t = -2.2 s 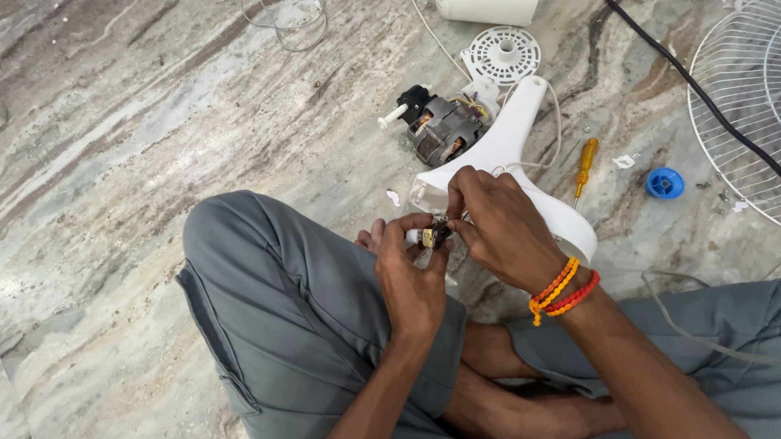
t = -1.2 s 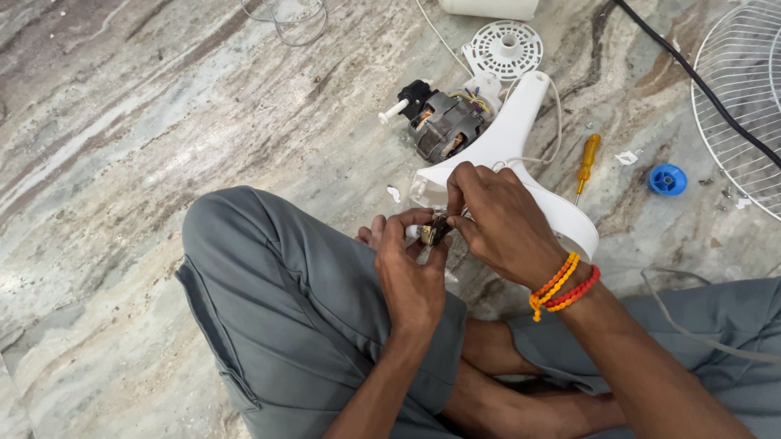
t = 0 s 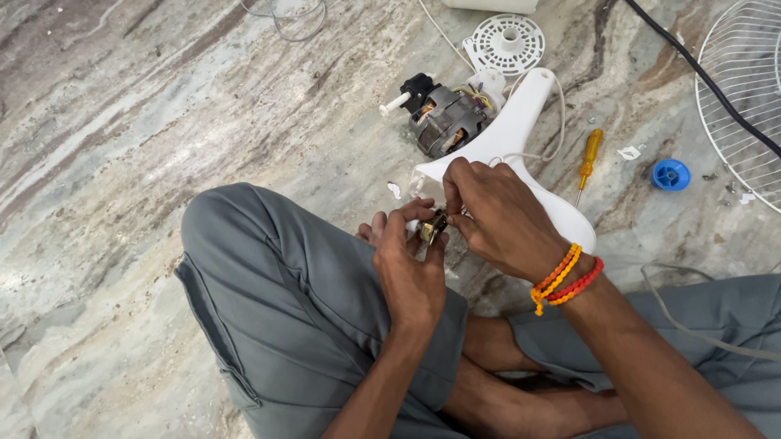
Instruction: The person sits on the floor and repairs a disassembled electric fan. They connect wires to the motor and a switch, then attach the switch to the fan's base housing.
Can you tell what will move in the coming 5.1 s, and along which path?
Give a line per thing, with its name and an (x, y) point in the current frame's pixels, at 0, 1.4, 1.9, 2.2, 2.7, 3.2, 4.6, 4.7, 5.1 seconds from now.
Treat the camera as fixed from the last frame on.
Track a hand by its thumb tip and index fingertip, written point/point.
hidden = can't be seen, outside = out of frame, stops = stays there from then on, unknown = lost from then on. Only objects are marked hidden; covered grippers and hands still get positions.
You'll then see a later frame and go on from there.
left hand: (444, 240)/(433, 219) (443, 217)/(439, 222) (446, 216)/(442, 221) (446, 215)/(441, 221) (440, 215)/(439, 216) (442, 218)/(438, 223) (447, 244)/(429, 208) stops

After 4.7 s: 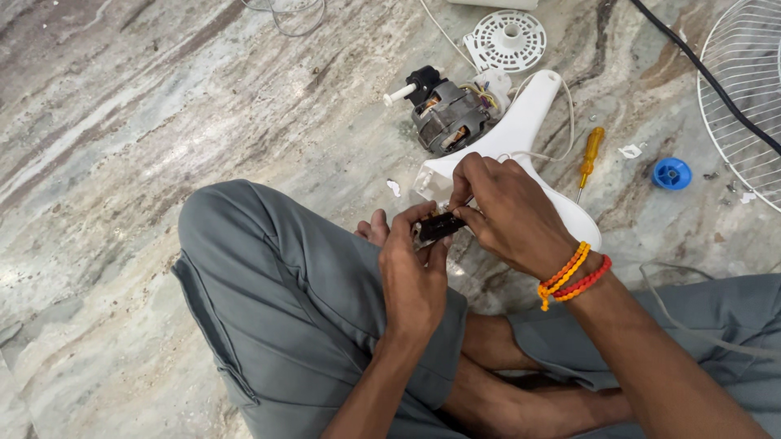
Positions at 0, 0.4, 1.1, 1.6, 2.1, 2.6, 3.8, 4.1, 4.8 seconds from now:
right hand: (458, 213)/(464, 189) (456, 214)/(463, 188) (456, 210)/(462, 179) (451, 205)/(465, 180) (472, 220)/(466, 195) (464, 218)/(463, 199) stops

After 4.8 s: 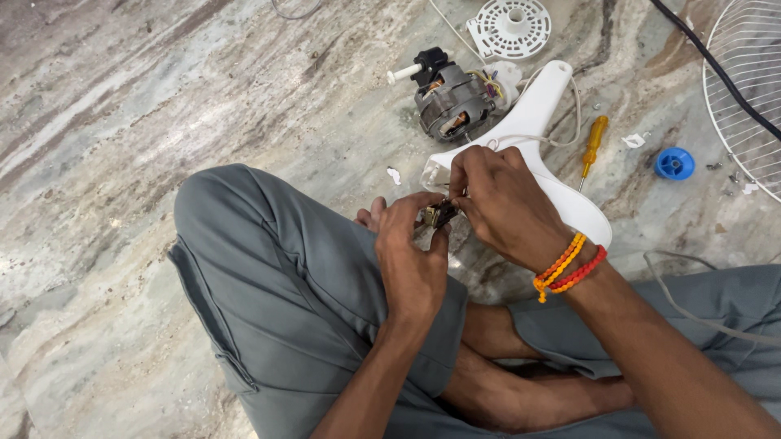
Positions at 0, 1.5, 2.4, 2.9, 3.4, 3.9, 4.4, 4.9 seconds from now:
small black rotary switch with white shaft: (441, 213) (465, 231) (470, 235) (473, 240) (475, 240) (472, 239) (473, 242) (476, 245)
white plastic fan base housing: (521, 140) (523, 150) (527, 152) (530, 152) stops
left hand: (446, 230)/(437, 198) (447, 220)/(454, 219) (448, 222)/(461, 219) (453, 230)/(464, 228) (453, 219)/(470, 222) (456, 228)/(466, 230) stops
right hand: (461, 203)/(461, 182) (467, 214)/(469, 190) (476, 220)/(475, 192) (478, 223)/(477, 194) (482, 225)/(480, 196) (483, 223)/(485, 192) (481, 228)/(483, 203) (488, 226)/(487, 208)

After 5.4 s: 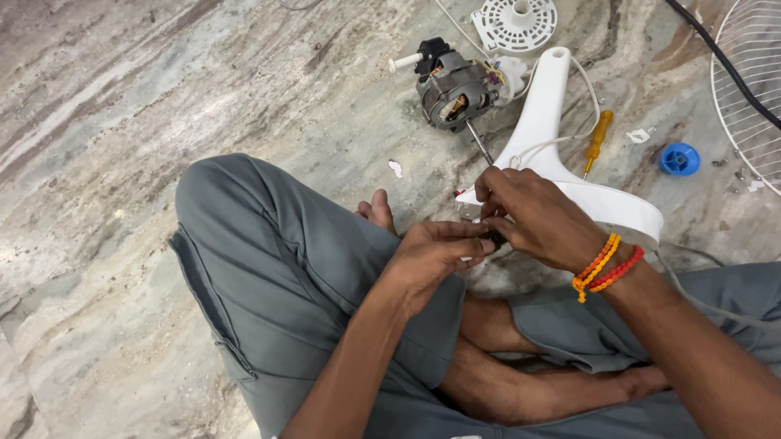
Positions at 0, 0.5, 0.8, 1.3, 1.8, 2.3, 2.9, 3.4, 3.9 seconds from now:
small black rotary switch with white shaft: (489, 239) (484, 235) (481, 234) (480, 233) (473, 232) (469, 235) (478, 240) stops
left hand: (484, 245)/(483, 236) (473, 234)/(469, 232) (470, 234)/(465, 233) (473, 237)/(467, 233) (486, 248)/(469, 240) (494, 249)/(468, 223) (467, 225)/(475, 223) stops
right hand: (492, 225)/(487, 195) (488, 224)/(488, 194) (488, 222)/(490, 192) (486, 221)/(487, 193) (483, 227)/(482, 197) (479, 227)/(481, 197) (482, 226)/(482, 198) (485, 230)/(481, 199) (506, 239)/(513, 231)

